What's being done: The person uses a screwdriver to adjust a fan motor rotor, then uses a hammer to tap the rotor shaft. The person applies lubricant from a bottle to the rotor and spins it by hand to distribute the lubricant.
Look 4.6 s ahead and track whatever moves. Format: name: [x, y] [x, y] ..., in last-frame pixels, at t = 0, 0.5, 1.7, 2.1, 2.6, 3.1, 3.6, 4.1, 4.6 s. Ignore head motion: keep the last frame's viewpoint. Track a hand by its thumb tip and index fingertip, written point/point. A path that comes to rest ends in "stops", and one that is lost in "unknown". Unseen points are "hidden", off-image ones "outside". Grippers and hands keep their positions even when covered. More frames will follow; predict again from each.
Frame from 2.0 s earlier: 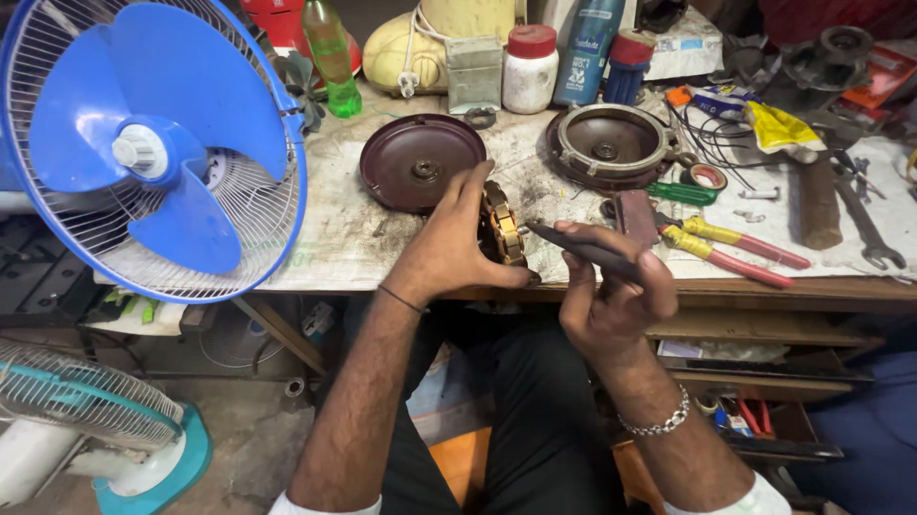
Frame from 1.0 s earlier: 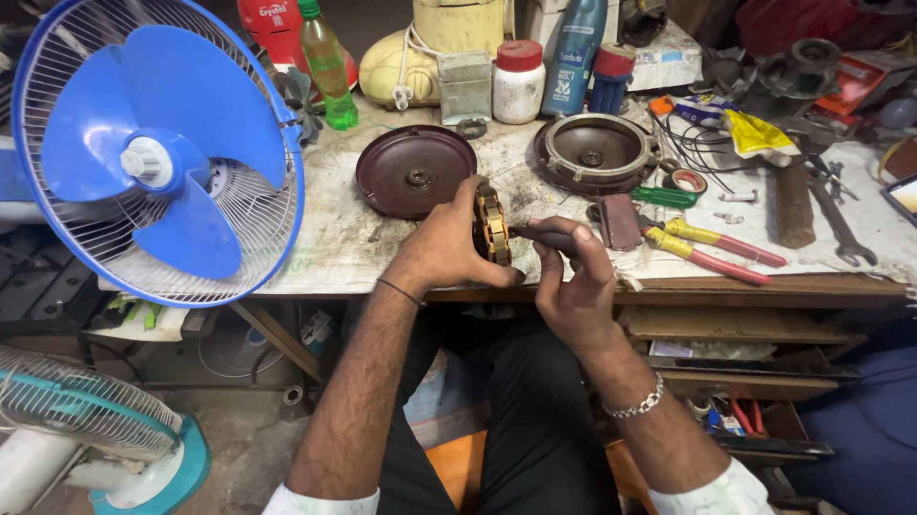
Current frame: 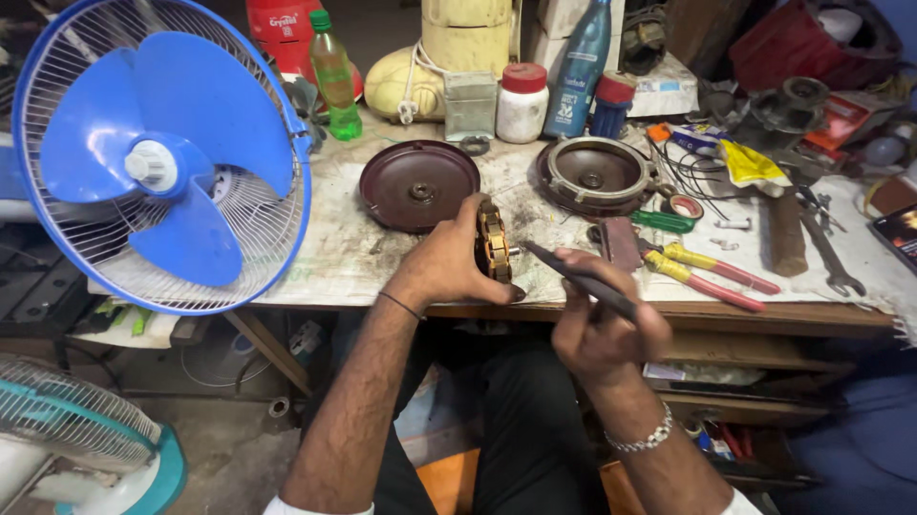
copper-wound motor rotor with shaft: [493, 243] [492, 243] [499, 246] [521, 241] [512, 243] stops
black screwdriver: [580, 279] [698, 208] [697, 229] stops
left hand: [508, 296]/[476, 190] [514, 295]/[478, 195] [506, 297]/[475, 172] [460, 243]/[443, 219] [489, 241]/[465, 220] [471, 236]/[457, 218] [482, 232]/[485, 233] stops
right hand: [571, 270]/[586, 254] [671, 212]/[726, 193] [496, 318]/[495, 209] [503, 301]/[534, 189] [495, 305]/[526, 190] [488, 304]/[530, 184] [489, 298]/[532, 181] [487, 301]/[530, 182] [486, 305]/[529, 185]

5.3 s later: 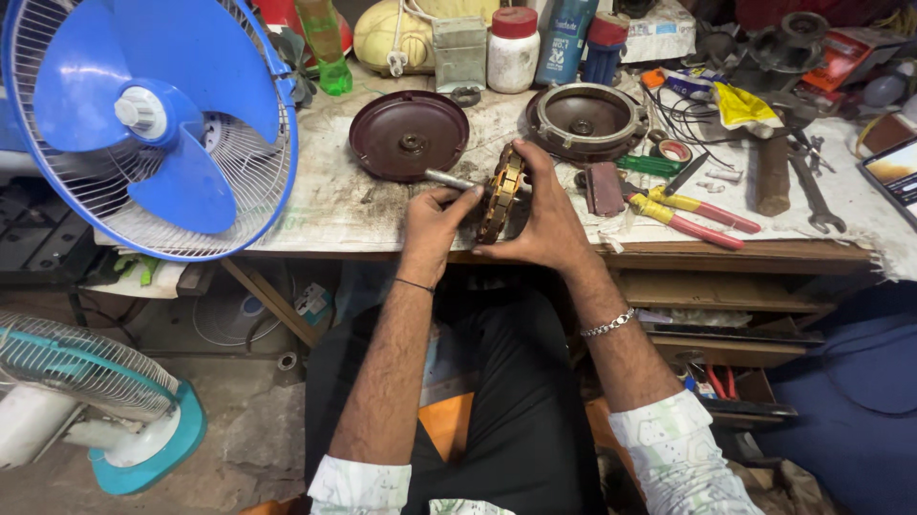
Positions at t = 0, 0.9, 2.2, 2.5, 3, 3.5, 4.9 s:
copper-wound motor rotor with shaft: [500, 193] [498, 192] [517, 185] [489, 161] [391, 86] [405, 100] [490, 172]
maroon round motor cover: [408, 136] [408, 136] [408, 136] [408, 136] [421, 132] [499, 179] [499, 192]
left hand: [477, 193]/[481, 193] [473, 193]/[477, 196] [522, 199]/[486, 145] [495, 168]/[440, 131] [406, 98]/[360, 51] [425, 109]/[390, 90] [509, 188]/[446, 137]
right hand: [479, 250]/[519, 139] [477, 252]/[518, 138] [485, 242]/[545, 139] [476, 227]/[530, 130] [444, 167]/[437, 155] [560, 208]/[541, 193] [518, 236]/[526, 216]

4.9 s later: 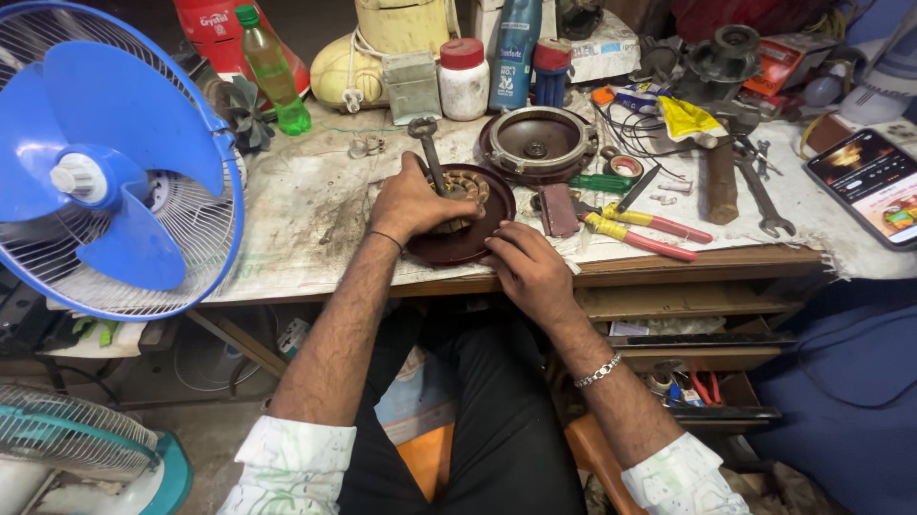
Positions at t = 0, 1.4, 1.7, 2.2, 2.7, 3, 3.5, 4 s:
copper-wound motor rotor with shaft: [456, 197] [464, 197] [464, 195] [466, 198] [466, 198] [469, 196] [468, 198] [484, 207]
wooden-handled hammer: [719, 175] [733, 152] [737, 157] [723, 146] [690, 81] [657, 132] [661, 100] [594, 134]
left hand: [476, 212]/[411, 167] [483, 235]/[430, 170] [489, 235]/[425, 166] [494, 234]/[431, 168] [494, 236]/[428, 167] [499, 236]/[431, 168] [500, 225]/[425, 160] [585, 130]/[574, 28]
right hand: [488, 259]/[492, 239] [681, 175]/[714, 142] [693, 172]/[733, 140] [692, 146]/[708, 141] [724, 148]/[729, 88] [662, 173]/[670, 152] [646, 171]/[668, 137] [619, 204]/[618, 159]

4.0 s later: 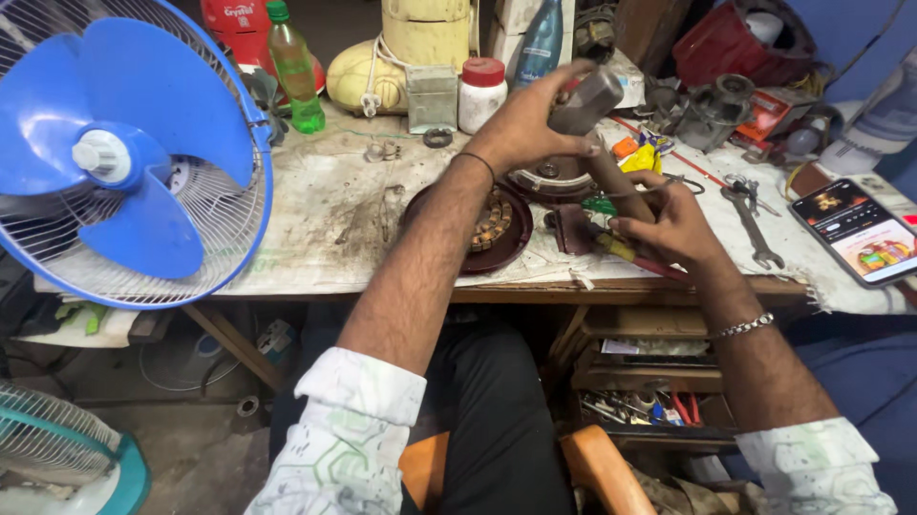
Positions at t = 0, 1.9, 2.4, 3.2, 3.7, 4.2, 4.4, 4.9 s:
wooden-handled hammer: [605, 160] hidden hidden [504, 122] [513, 108] [506, 93] [498, 124] [515, 119]
left hand: [595, 156]/[590, 60] [512, 249]/[453, 181] [516, 250]/[454, 179] [511, 248]/[452, 178] [513, 248]/[450, 180] [511, 246]/[453, 180] stops
right hand: [617, 228]/[617, 186] [542, 96]/[548, 72] unknown

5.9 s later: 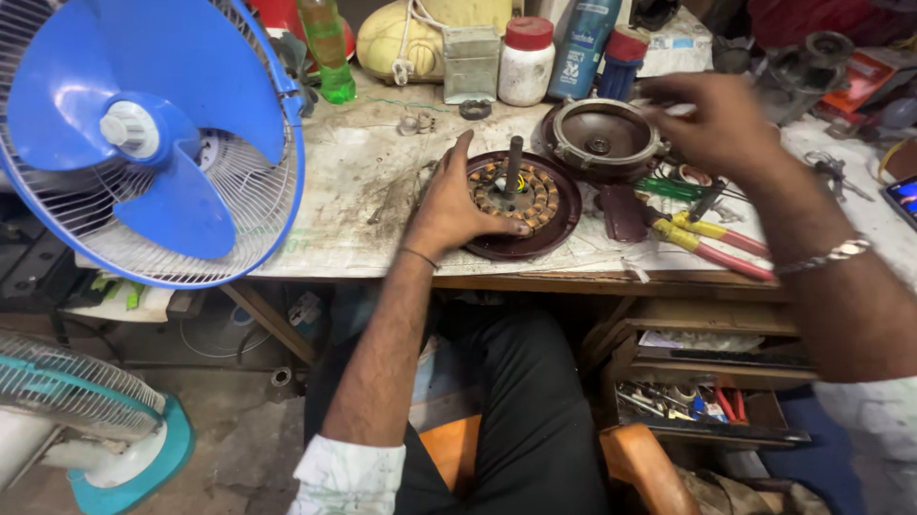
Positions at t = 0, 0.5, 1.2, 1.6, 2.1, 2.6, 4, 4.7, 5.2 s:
copper-wound motor rotor with shaft: [513, 196] [517, 198] [523, 198] [522, 201] [505, 204] [503, 203] [495, 145] [502, 155] [510, 197]
maroon round motor cover: [519, 209] [519, 209] [519, 209] [519, 209] [519, 209] [519, 209] [503, 127] [500, 148] [509, 203]
wooden-handled hammer: [773, 140] [779, 187] stops
left hand: [520, 232]/[464, 130] [544, 235]/[467, 141] [536, 201]/[466, 139] [479, 171]/[455, 135] [446, 239]/[426, 192] [422, 199]/[410, 185] [450, 136]/[456, 100] [445, 121]/[440, 109] [457, 160]/[449, 156]
right hand: [645, 120]/[646, 96] [523, 161]/[517, 144] [521, 156]/[518, 142] [507, 156]/[527, 145] [518, 161]/[520, 151] [521, 168]/[523, 152] [525, 180]/[535, 182] [533, 184]/[553, 155] [533, 194]/[535, 141]

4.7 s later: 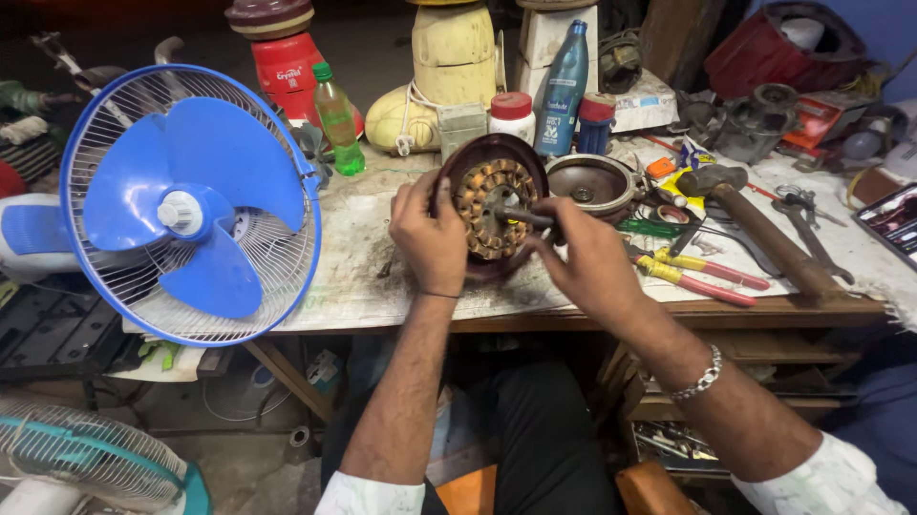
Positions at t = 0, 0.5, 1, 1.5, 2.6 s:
copper-wound motor rotor with shaft: [496, 210] [508, 247] [497, 247] [513, 248] [516, 247]
maroon round motor cover: [491, 205] [509, 252] [500, 258] [515, 258] [521, 255]
left hand: [444, 185]/[439, 174] [459, 216]/[452, 214] [454, 240]/[458, 222] [462, 242]/[467, 225] [468, 238]/[474, 222]
right hand: [526, 233]/[541, 206] [529, 242]/[527, 195] [494, 260]/[531, 206] [546, 239]/[542, 231] [555, 243]/[552, 230]

